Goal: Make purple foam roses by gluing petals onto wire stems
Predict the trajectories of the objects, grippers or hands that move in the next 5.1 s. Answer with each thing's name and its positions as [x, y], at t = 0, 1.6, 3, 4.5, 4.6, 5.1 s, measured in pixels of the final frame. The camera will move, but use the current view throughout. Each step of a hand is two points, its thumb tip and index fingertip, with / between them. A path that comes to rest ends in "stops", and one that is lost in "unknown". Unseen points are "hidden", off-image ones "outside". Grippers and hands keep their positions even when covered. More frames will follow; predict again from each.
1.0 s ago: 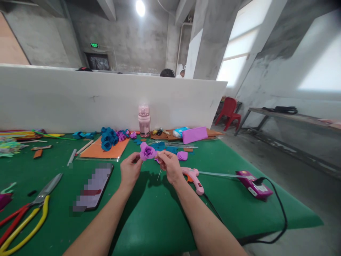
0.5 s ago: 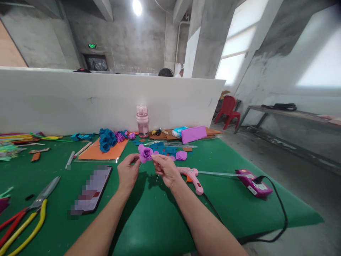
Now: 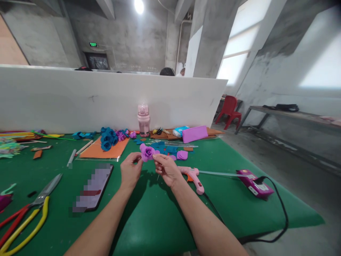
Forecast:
purple foam rose: [148, 151] [143, 155] [147, 156] [152, 161] [151, 161] [149, 158]
left hand: [143, 158]/[145, 157] [148, 159]/[148, 156] [145, 160]/[147, 157] [145, 164]/[151, 161] stops
right hand: [153, 156]/[155, 160] [157, 151]/[155, 153] [155, 154]/[154, 154] [158, 150]/[153, 159] stops

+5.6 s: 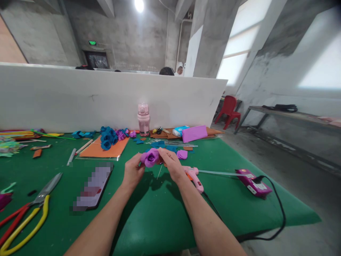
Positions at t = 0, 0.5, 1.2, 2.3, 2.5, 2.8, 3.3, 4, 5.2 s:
left hand: [144, 162]/[150, 159] [146, 164]/[151, 161] [145, 162]/[150, 160] [146, 162]/[151, 159] [146, 162]/[151, 159] [145, 163]/[151, 159] [147, 163]/[152, 161] [150, 166]/[156, 162] [145, 159]/[146, 158]
right hand: [159, 148]/[157, 160] [162, 146]/[152, 154] [163, 148]/[158, 154] [164, 146]/[157, 148] [162, 146]/[154, 153] [159, 148]/[157, 158] unknown

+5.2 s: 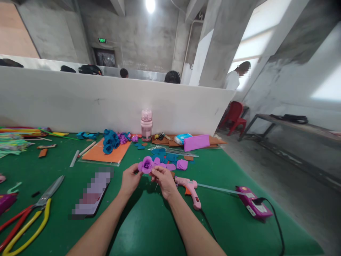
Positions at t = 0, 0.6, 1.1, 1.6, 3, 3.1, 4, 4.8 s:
purple foam rose: [146, 165] [139, 159] [150, 166] [151, 170] [148, 163] [149, 162] [152, 163] [153, 164]
left hand: [145, 170]/[146, 168] [144, 166]/[142, 167] [150, 176]/[146, 177] [152, 180]/[149, 180] [150, 172]/[149, 169] [150, 172]/[148, 171] [149, 173]/[149, 175] [150, 174]/[150, 175]
right hand: [151, 170]/[151, 173] [162, 162]/[161, 166] [159, 166]/[157, 164] [156, 169]/[154, 168] [157, 164]/[154, 170] [159, 164]/[157, 168] [157, 168]/[155, 168] [158, 168]/[156, 167]

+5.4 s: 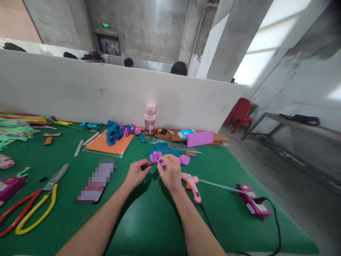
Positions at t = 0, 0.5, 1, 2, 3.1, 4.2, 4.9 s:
purple foam rose: [156, 157] [146, 155] [149, 159] [150, 160] [147, 158] stops
left hand: [151, 167]/[152, 168] [147, 161]/[146, 157] [146, 162]/[148, 160] [147, 163]/[149, 161] [144, 161]/[145, 159] stops
right hand: [161, 163]/[159, 162] [162, 159]/[161, 161] [157, 159]/[155, 164] [156, 160]/[156, 163] [155, 159]/[154, 167] [154, 163]/[153, 165] [159, 158]/[156, 164]

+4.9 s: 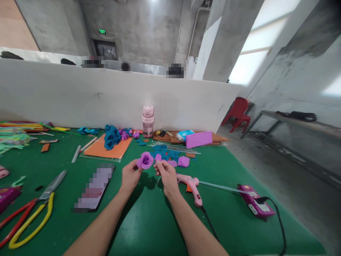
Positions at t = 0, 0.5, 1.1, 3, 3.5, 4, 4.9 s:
purple foam rose: [145, 161] [147, 162] [145, 161] [158, 161] [159, 160] [160, 158] [160, 155]
right hand: [157, 161]/[155, 167] [149, 168]/[147, 173] [161, 160]/[158, 164] [156, 166]/[156, 165] [155, 164]/[156, 164] stops

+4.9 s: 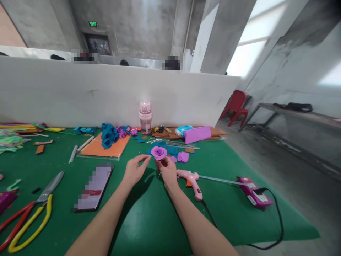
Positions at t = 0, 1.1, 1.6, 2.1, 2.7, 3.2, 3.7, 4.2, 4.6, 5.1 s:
purple foam rose: [159, 152] [151, 155] [151, 154] [150, 155] [151, 156] [150, 156] [146, 153] [150, 155] stops
thin metal rod: [160, 174] [160, 184] [158, 179] [160, 174] [160, 178] [160, 177] [160, 177] [158, 178] stops
right hand: [157, 160]/[157, 160] [152, 164]/[152, 164] [152, 164]/[152, 165] [163, 154]/[160, 160] [156, 158]/[152, 165] [154, 160]/[152, 164] [157, 157]/[155, 163] [155, 160]/[153, 165] [155, 161]/[154, 163] [155, 161]/[155, 162]

